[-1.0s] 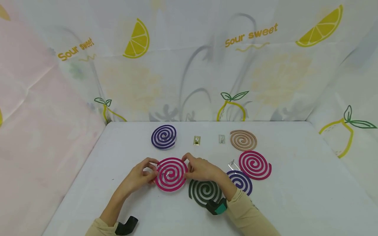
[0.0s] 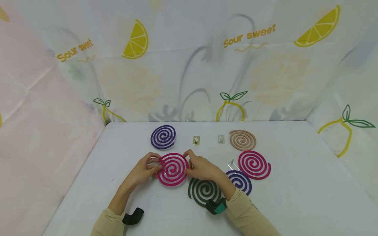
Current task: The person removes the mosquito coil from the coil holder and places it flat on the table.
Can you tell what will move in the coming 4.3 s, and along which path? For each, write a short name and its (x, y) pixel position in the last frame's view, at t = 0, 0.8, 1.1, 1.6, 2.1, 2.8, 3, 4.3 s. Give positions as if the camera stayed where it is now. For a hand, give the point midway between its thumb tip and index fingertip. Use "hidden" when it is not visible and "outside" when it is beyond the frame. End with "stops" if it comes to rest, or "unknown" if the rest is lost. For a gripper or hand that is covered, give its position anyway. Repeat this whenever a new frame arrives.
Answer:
pink mosquito coil: (172, 169) (175, 160) (171, 166) (169, 178) (171, 183) (171, 183) (171, 183) (173, 187)
left hand: (157, 164) (161, 154) (156, 160) (154, 173) (155, 177) stops
right hand: (180, 164) (183, 158) (180, 162) (177, 172) (178, 174) (178, 174) (178, 176) (179, 178)

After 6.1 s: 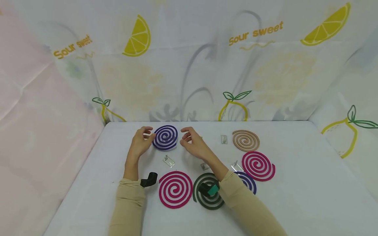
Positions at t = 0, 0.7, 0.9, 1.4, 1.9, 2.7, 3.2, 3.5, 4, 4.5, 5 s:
left hand: (149, 132) (148, 133) (148, 135) (147, 134) (148, 135) (148, 134) (147, 133) (147, 133) (145, 131) (143, 131) (141, 132)
right hand: (177, 136) (175, 134) (173, 136) (174, 134) (172, 135) (173, 137) (173, 136) (172, 136) (170, 135) (170, 136) (167, 137)

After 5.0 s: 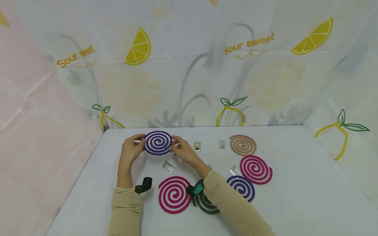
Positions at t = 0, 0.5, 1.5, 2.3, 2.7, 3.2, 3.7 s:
purple mosquito coil: (158, 143) (155, 146) (146, 160) (142, 171) (144, 174) stops
left hand: (140, 138) (137, 141) (131, 154) (126, 166) (128, 169) (131, 170) (131, 169)
right hand: (167, 142) (165, 144) (157, 157) (152, 165) (153, 168) (156, 170) (157, 171)

